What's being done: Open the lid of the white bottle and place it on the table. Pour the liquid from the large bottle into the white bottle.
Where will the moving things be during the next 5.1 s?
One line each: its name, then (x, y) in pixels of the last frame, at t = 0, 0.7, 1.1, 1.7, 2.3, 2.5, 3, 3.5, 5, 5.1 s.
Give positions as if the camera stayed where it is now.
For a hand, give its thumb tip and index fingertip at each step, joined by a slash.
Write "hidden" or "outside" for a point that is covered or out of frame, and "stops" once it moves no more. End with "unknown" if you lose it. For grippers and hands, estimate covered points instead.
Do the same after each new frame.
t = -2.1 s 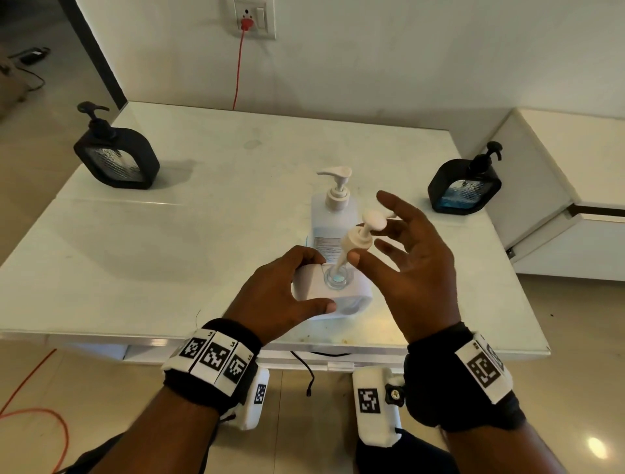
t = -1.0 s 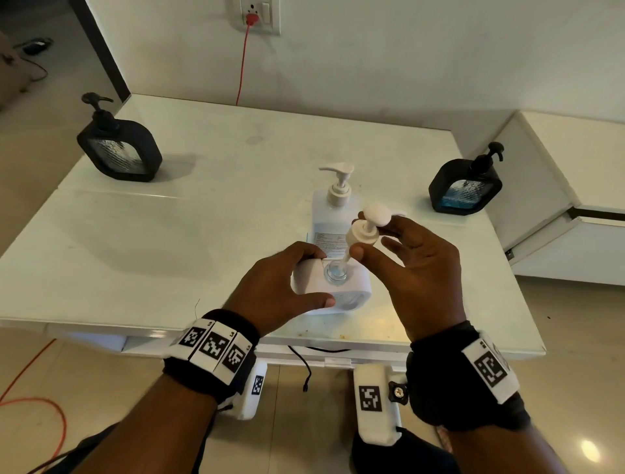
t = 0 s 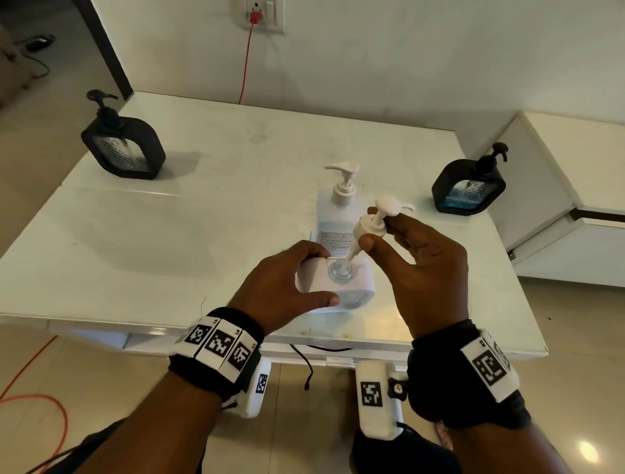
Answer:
white square dispenser bottle: (338, 284) (338, 284) (335, 284) (335, 283) (320, 280) (297, 270) (279, 270) (264, 239) (302, 266) (305, 268)
white pump lid with tube: (372, 226) (440, 188) (394, 229) (395, 233) (395, 233) (395, 233) (395, 233) (395, 233) hidden hidden
large translucent pump bottle of blue liquid: (337, 219) (337, 219) (337, 219) (337, 219) (337, 219) (337, 219) (337, 219) (337, 219) (350, 264) (352, 264)
left hand: (338, 299)/(325, 258) (331, 297)/(325, 255) (327, 295)/(323, 250) (325, 293)/(319, 247) (309, 286)/(310, 239) (291, 281)/(278, 223) (245, 264)/(249, 222) (216, 219)/(231, 223) (263, 230)/(309, 242) (266, 231)/(311, 243)
right hand: (368, 238)/(380, 208) (426, 185)/(430, 197) (379, 231)/(403, 233) (399, 221)/(404, 235) (337, 306)/(349, 264) (305, 299)/(323, 266) (302, 279)/(321, 254) (259, 274)/(290, 249) (360, 288)/(352, 236) (357, 289)/(350, 236)

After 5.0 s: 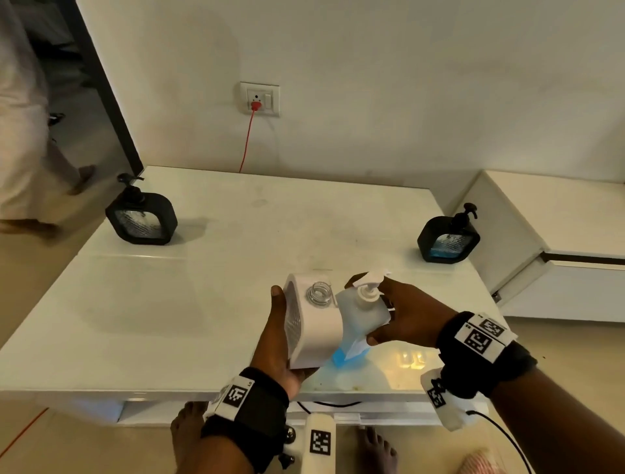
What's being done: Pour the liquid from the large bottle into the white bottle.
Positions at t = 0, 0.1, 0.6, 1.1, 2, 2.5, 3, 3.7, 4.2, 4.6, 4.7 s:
white square dispenser bottle: (312, 322) (315, 323) (311, 320) (317, 322) (327, 323) stops
left hand: (277, 290)/(317, 299) (280, 291)/(318, 299) (275, 291)/(311, 296) (283, 293)/(315, 293) (291, 288)/(312, 295) stops
right hand: (367, 340)/(357, 292) (364, 340)/(355, 293) (362, 348)/(355, 288) (377, 208)/(360, 261) (340, 246)/(354, 280) (342, 242)/(358, 280) (336, 226)/(353, 280) (334, 221)/(342, 272) (330, 231)/(343, 282) (331, 227)/(340, 276) (331, 223)/(342, 266)

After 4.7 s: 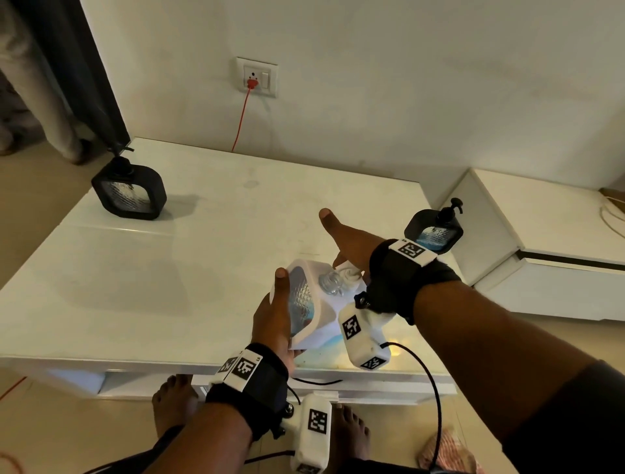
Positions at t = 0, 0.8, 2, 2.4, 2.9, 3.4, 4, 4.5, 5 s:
white square dispenser bottle: (313, 304) (313, 305) (312, 300) (314, 299) (305, 291) (301, 287) (304, 290) stops
left hand: (284, 271)/(301, 281) (282, 271)/(301, 286) (282, 269)/(301, 280) (282, 270)/(302, 279) (273, 261)/(297, 271) (269, 257)/(297, 267) (275, 257)/(298, 270) stops
right hand: (325, 207)/(332, 251) (323, 213)/(330, 255) (339, 197)/(330, 249) (375, 269)/(355, 256) (336, 317)/(335, 266) (363, 234)/(352, 250) (327, 221)/(336, 262) (341, 235)/(340, 256) (329, 211)/(333, 257)

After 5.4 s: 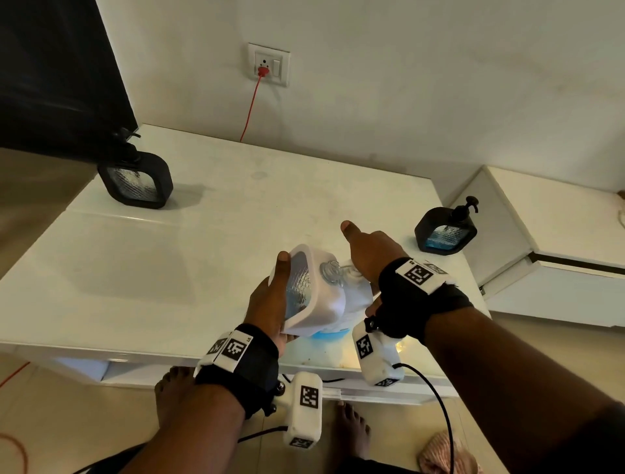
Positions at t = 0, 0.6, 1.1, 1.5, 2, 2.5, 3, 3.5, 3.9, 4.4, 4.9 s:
right hand: (342, 219)/(351, 260) (344, 209)/(349, 258) (339, 204)/(344, 258) (340, 210)/(347, 259) (339, 203)/(347, 257) (337, 213)/(351, 257) (332, 203)/(342, 260) (335, 214)/(348, 259) (337, 210)/(345, 258) (335, 215)/(341, 257) (334, 207)/(341, 254)

